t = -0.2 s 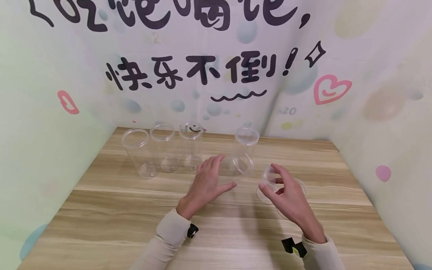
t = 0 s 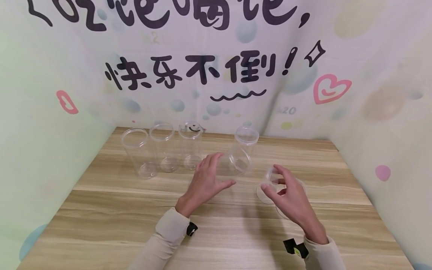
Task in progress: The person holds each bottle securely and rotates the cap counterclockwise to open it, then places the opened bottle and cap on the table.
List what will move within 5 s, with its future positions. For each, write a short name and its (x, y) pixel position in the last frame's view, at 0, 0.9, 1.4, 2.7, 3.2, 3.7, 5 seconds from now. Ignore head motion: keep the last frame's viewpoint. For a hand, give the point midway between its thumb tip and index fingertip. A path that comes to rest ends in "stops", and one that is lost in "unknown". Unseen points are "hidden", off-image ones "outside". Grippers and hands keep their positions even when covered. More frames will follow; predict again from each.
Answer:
clear plastic jar: (222, 168) (219, 160) (219, 158) (214, 155) stops
clear round screw lid: (271, 178) (281, 183) (288, 186) (299, 191) (302, 194) (304, 196) (308, 200)
left hand: (228, 168) (226, 162) (223, 159) (213, 154) (211, 157) (210, 167) (234, 165)
right hand: (267, 175) (276, 179) (284, 182) (296, 189) (300, 192) (302, 194) (304, 197)

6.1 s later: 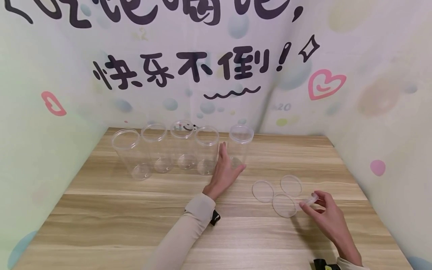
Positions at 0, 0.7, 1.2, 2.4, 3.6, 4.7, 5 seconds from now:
clear round screw lid: (309, 200) (311, 203) (311, 204) (298, 207) stops
clear plastic jar: (237, 151) (237, 151) (237, 150) (242, 157) (241, 165) (237, 173) (233, 176)
clear round screw lid: (241, 133) (241, 134) (242, 134) (249, 141) (254, 147) (259, 161) (258, 164)
left hand: (234, 153) (236, 149) (236, 148) (241, 154) (242, 162) (241, 172) (240, 173)
right hand: (306, 197) (309, 199) (308, 201) (301, 206) (298, 194) (265, 166) (261, 164)

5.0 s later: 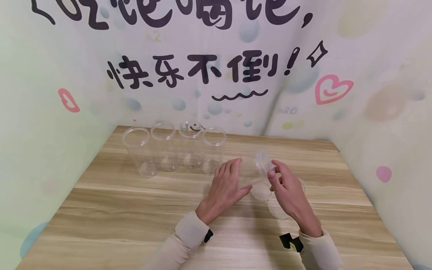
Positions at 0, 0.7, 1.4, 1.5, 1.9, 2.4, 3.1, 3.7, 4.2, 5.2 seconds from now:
clear plastic jar: (240, 176) (234, 180) stops
clear round screw lid: (265, 165) (264, 170) (261, 173) stops
right hand: (267, 165) (262, 164) (258, 169) (258, 170) (258, 172) (258, 173) (258, 173) (264, 166) (260, 170) (258, 172)

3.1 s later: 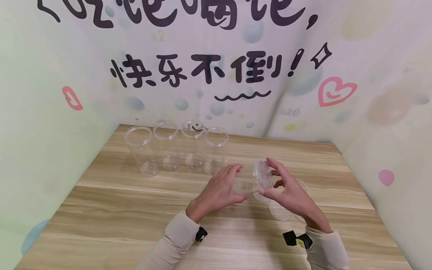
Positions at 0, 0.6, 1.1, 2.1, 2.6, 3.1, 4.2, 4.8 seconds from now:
right hand: (261, 174) (267, 167) (262, 171) (260, 173) (259, 176) (260, 177) (265, 169) (266, 167)

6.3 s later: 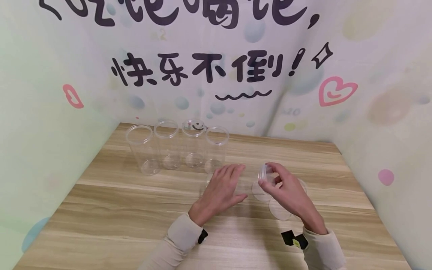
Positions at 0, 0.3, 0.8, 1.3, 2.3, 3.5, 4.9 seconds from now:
clear plastic jar: (235, 183) (235, 183) (235, 184) (234, 184) (234, 183) (230, 180) (209, 175)
left hand: (245, 182) (244, 182) (245, 182) (244, 184) (242, 182) (237, 179) (211, 171)

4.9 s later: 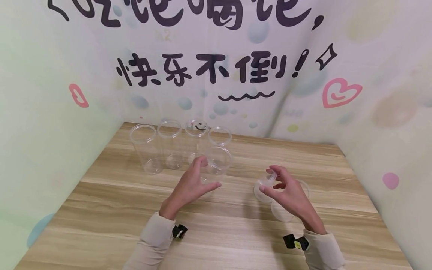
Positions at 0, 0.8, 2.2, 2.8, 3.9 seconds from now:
clear plastic jar: (211, 175) (202, 169) (196, 164) stops
clear round screw lid: (268, 181) (259, 186) (246, 191) (244, 194) (242, 196)
left hand: (213, 171) (202, 166) stops
right hand: (263, 177) (256, 182) (243, 189) (243, 190) (244, 195)

